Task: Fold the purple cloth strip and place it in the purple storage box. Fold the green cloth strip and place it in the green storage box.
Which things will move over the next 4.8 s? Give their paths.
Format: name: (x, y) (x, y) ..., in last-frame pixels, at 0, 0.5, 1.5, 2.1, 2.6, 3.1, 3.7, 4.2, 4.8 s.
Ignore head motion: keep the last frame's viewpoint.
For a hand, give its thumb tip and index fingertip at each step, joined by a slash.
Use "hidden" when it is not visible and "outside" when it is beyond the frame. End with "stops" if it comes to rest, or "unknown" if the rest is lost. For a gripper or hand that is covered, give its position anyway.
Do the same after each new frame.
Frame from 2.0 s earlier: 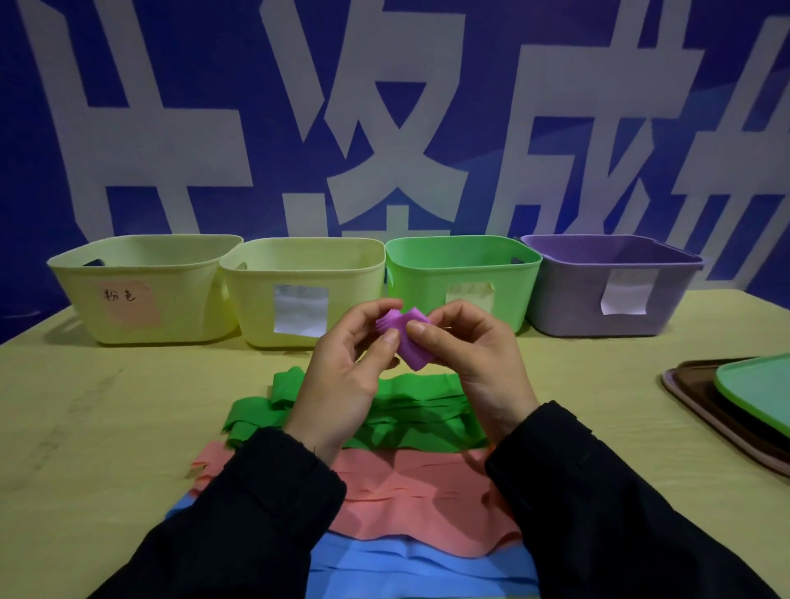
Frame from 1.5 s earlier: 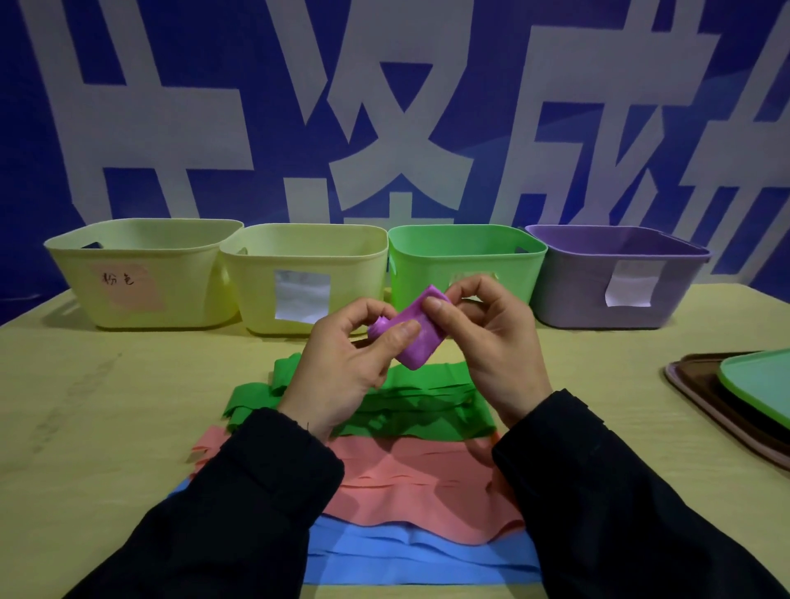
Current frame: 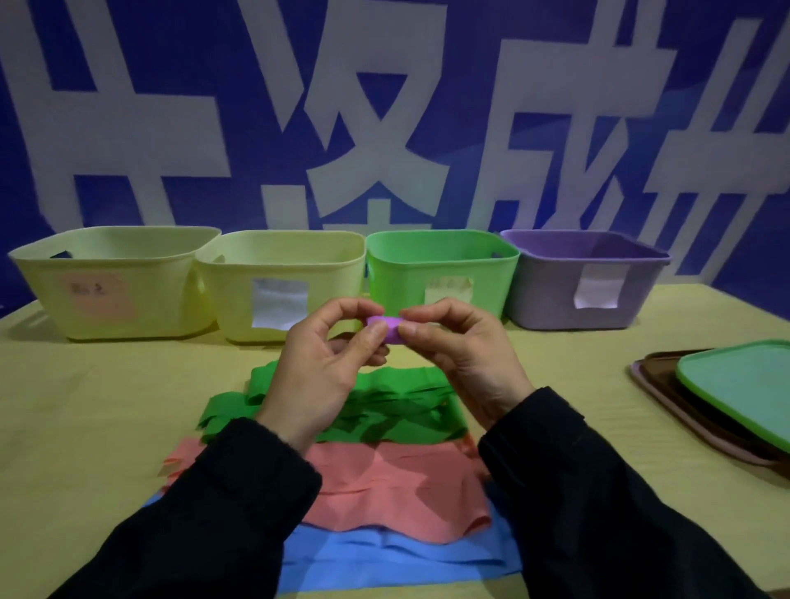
purple cloth strip: (388, 329) (529, 276) hidden hidden hidden hidden hidden hidden hidden
green plastic lid: (747, 387) (747, 387) (747, 387) (747, 387) (747, 387) (747, 387) outside outside outside
left hand: (384, 323)/(383, 315) (515, 278)/(518, 261) (555, 253)/(561, 241) (455, 268)/(456, 266) (386, 306)/(394, 313) (576, 359)/(584, 349) (655, 418)/(649, 394) (591, 397)/(582, 347) (660, 429)/(632, 413)
right hand: (399, 336)/(408, 322) (534, 285)/(543, 283) (569, 247)/(562, 248) (459, 272)/(456, 279) (392, 322)/(389, 328) (577, 365)/(570, 367) (736, 418)/(717, 391) (621, 393)/(620, 368) (772, 381)/(771, 356)

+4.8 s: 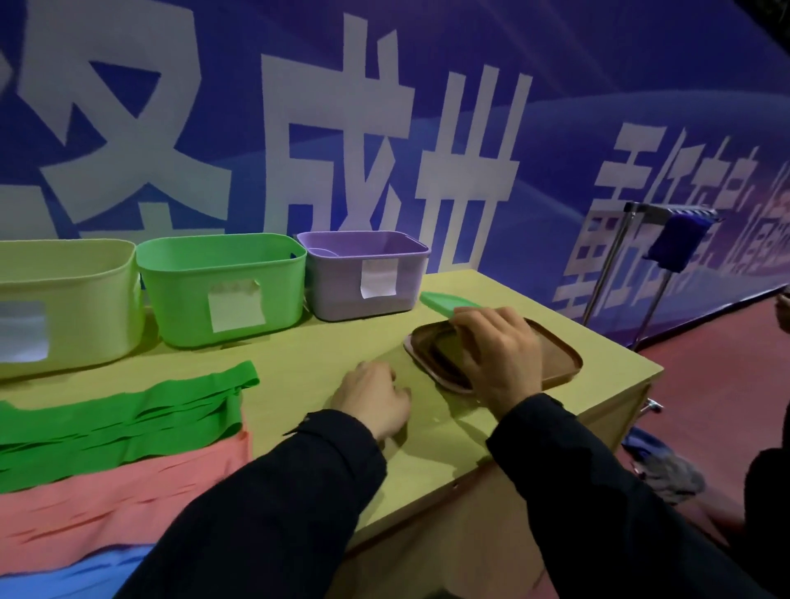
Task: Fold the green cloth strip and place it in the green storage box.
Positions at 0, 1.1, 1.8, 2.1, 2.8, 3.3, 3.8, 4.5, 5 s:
green plastic lid: (452, 305) (507, 341) (438, 314) stops
pinkish-lilac plastic lid: (416, 354) (416, 366) (365, 344) (312, 325) (397, 239) (377, 229) (363, 240) (361, 238) (357, 238)
left hand: (403, 386)/(391, 378) (410, 365)/(393, 366) (291, 298)/(325, 310) (210, 301)/(247, 306) (327, 254)/(314, 229) (349, 256)/(341, 233) (341, 262)/(334, 253) (352, 241)/(331, 253) (351, 246)/(334, 251)
right hand: (456, 336)/(456, 319) (442, 362)/(458, 365) (420, 351)/(427, 342) (369, 323)/(371, 326) (461, 222)/(473, 218) (427, 231)/(433, 223) (413, 240)/(411, 243) (384, 237)/(388, 249) (338, 240)/(348, 228)

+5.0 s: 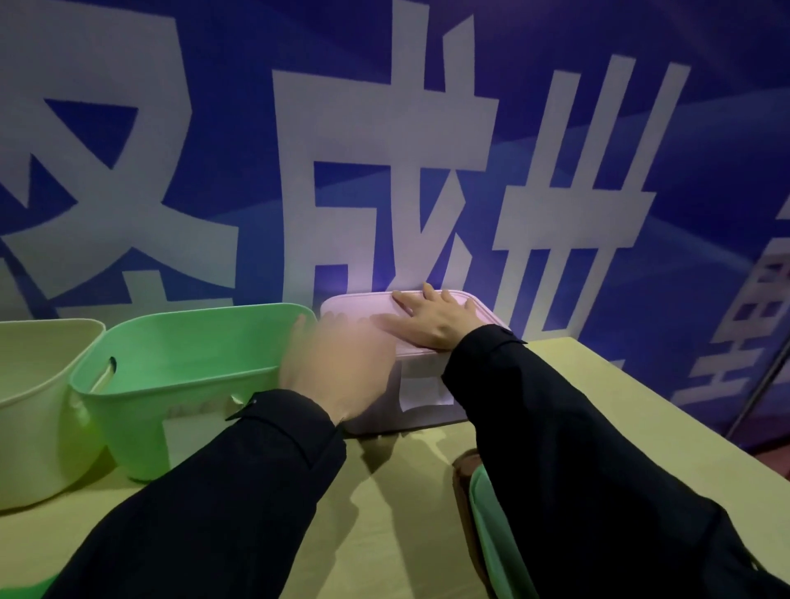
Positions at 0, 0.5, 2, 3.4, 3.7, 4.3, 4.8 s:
left hand: (384, 338)/(365, 335) (390, 334)/(365, 337) (156, 484)/(185, 473) outside outside outside outside
right hand: (373, 317)/(394, 293) (410, 309)/(416, 309) (209, 488)/(213, 478) (82, 579)/(65, 591) (72, 593)/outside outside outside

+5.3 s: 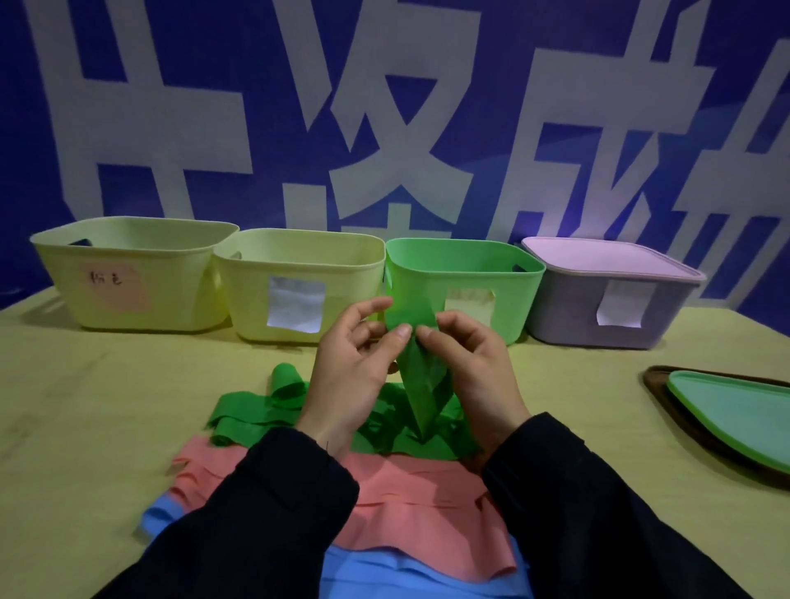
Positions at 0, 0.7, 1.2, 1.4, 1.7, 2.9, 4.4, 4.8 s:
green cloth strip: (420, 362) (425, 367) (419, 373) (423, 374) (422, 378) (419, 380) (408, 357) (406, 350)
left hand: (405, 328)/(396, 301) (406, 323)/(405, 314) (406, 335)/(407, 325) (399, 331)/(408, 323) (400, 332)/(409, 327) (399, 334)/(412, 328) (402, 326)/(397, 308) (397, 325)/(398, 310)
right hand: (417, 332)/(424, 335) (422, 326)/(426, 337) (416, 335)/(425, 336) (423, 334)/(421, 322) (419, 329)/(415, 332) (423, 334)/(415, 331) (422, 327)/(420, 320) (421, 327)/(417, 319)

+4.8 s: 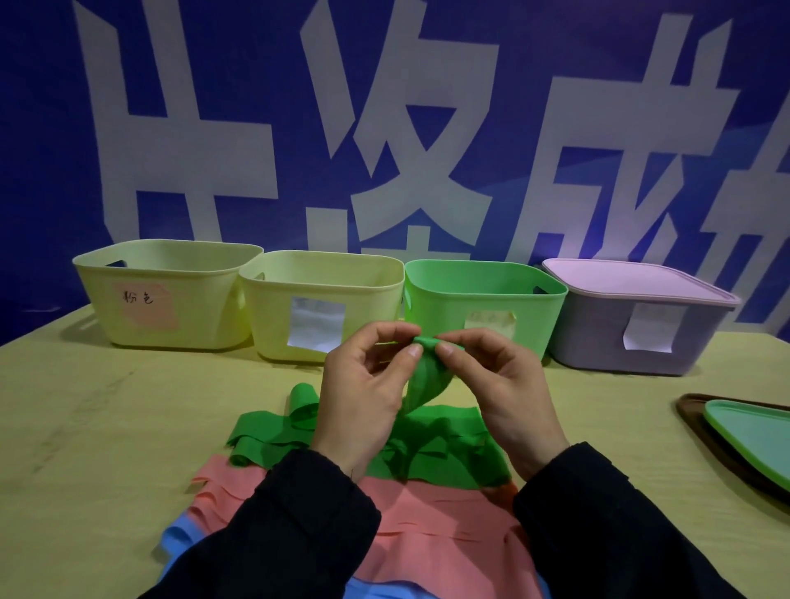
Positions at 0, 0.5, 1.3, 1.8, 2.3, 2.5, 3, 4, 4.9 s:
green cloth strip: (426, 373) (410, 369) (463, 380) (454, 377) (450, 371) (447, 372) (448, 369) (441, 361) (439, 362)
left hand: (416, 347)/(418, 332) (412, 333)/(421, 335) (433, 359)/(428, 334) (433, 361)/(429, 342) (420, 346)/(432, 319) (433, 359)/(428, 330) (425, 351)/(425, 323) (407, 334)/(423, 312) (412, 341)/(417, 314)
right hand: (440, 350)/(437, 341) (421, 358)/(422, 343) (441, 363)/(445, 351) (445, 360)/(444, 349) (448, 355)/(449, 358) (444, 356)/(449, 360) (453, 348)/(455, 359) (443, 366)/(451, 373) (445, 352)/(462, 367)

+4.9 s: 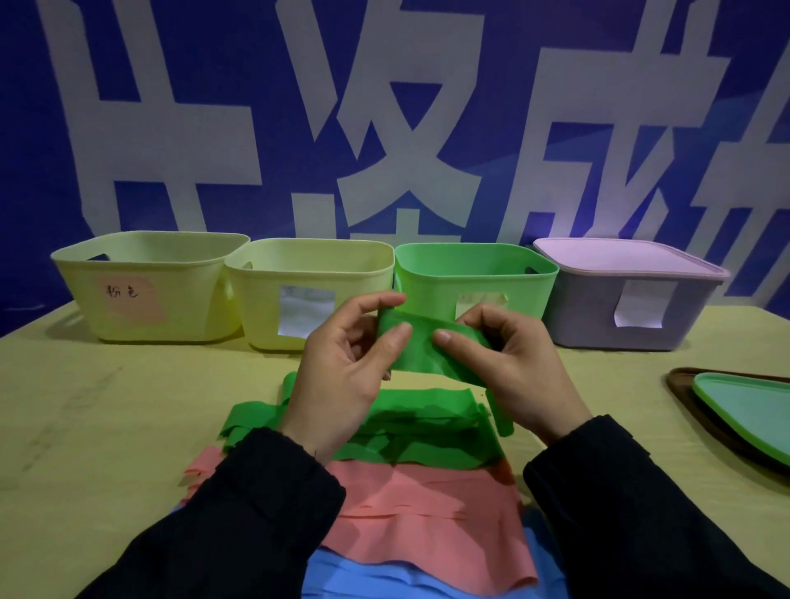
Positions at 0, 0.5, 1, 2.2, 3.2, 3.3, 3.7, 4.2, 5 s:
left hand: (401, 325)/(406, 297) (394, 324)/(407, 297) (390, 319)/(382, 290) (402, 324)/(406, 305) (417, 337)/(405, 312) (416, 336)/(399, 318) (415, 331)/(396, 309) (406, 331)/(402, 295) (411, 334)/(424, 316)
right hand: (435, 335)/(453, 349) (440, 332)/(453, 343) (447, 333)/(452, 338) (450, 329)/(457, 343) (436, 334)/(445, 350) (436, 331)/(448, 345) (441, 328)/(450, 343) (436, 334)/(442, 350) (427, 341)/(442, 354)

